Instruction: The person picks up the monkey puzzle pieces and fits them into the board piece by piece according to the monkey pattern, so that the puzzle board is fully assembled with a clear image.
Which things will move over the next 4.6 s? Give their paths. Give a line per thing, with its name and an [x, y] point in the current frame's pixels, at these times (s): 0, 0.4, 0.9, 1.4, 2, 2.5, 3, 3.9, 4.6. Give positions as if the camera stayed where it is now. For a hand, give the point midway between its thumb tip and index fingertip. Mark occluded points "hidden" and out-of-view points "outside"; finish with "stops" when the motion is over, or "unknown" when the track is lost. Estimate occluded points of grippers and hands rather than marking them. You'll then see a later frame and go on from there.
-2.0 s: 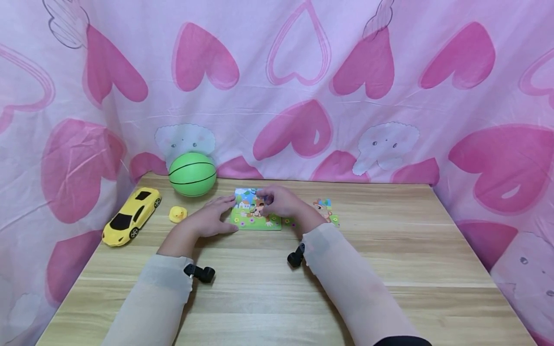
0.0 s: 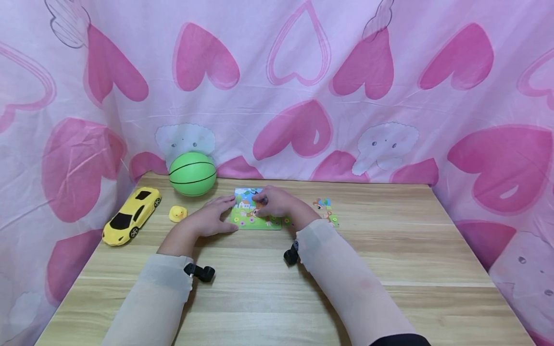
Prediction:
blue and orange puzzle piece: [323, 205] [323, 205] [323, 205] [323, 205] [323, 205] [323, 204] [323, 205] [321, 201] [280, 199]
right hand: [254, 207] [255, 206] [270, 195] [311, 193] [329, 199] [328, 203] [328, 203] [324, 198] [281, 197]

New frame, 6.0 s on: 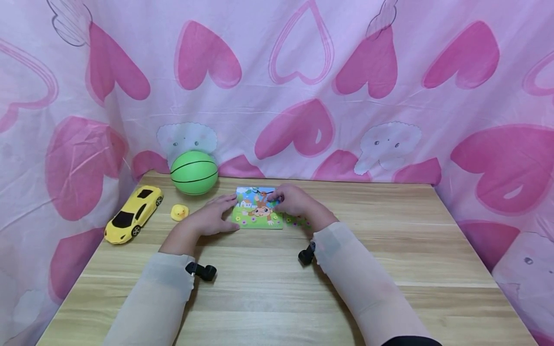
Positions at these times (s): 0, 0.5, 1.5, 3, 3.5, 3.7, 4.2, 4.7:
green flower corner puzzle piece: [293, 220] [293, 220] [293, 220] [295, 216] [269, 212] [256, 212] [243, 213] [242, 216]
right hand: [270, 206] [270, 207] [291, 206] [294, 217] [273, 212] [260, 211] [245, 212] [244, 215]

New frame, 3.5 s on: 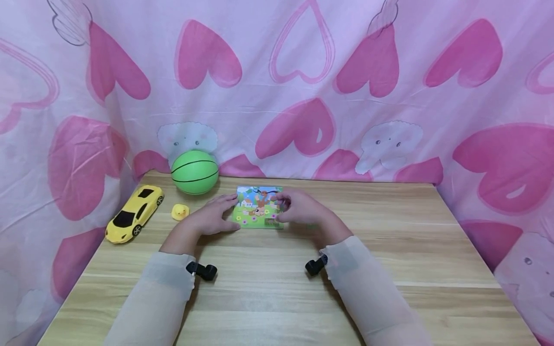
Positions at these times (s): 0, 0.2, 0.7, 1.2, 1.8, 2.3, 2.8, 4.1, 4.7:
green flower corner puzzle piece: [270, 211] [256, 211] [244, 213] [242, 215] stops
right hand: [273, 211] [260, 210] [245, 212] [245, 215] [244, 218] [244, 217] [243, 217] [311, 208] [314, 222]

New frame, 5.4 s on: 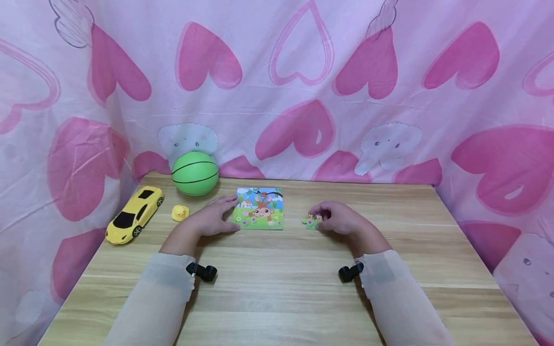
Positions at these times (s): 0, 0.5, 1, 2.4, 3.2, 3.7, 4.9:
green edge puzzle piece: [311, 222] [305, 220] [275, 214] [259, 218] stops
right hand: [314, 222] [307, 214] [278, 211] [257, 217] [258, 220] [257, 220] [327, 209]

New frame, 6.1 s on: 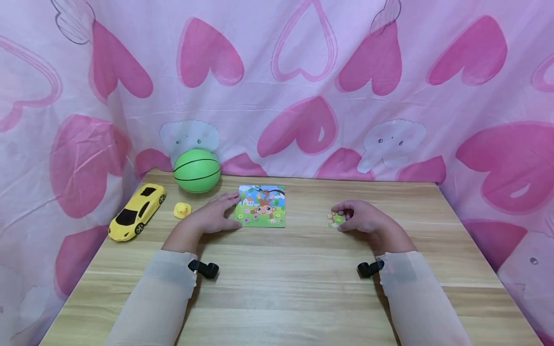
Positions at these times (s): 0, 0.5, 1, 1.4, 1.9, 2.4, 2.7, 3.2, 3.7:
green and orange corner puzzle piece: [337, 218] [335, 217] [302, 207] [283, 201] [275, 212] stops
right hand: [337, 222] [334, 221] [302, 209] [282, 205] [274, 214] stops

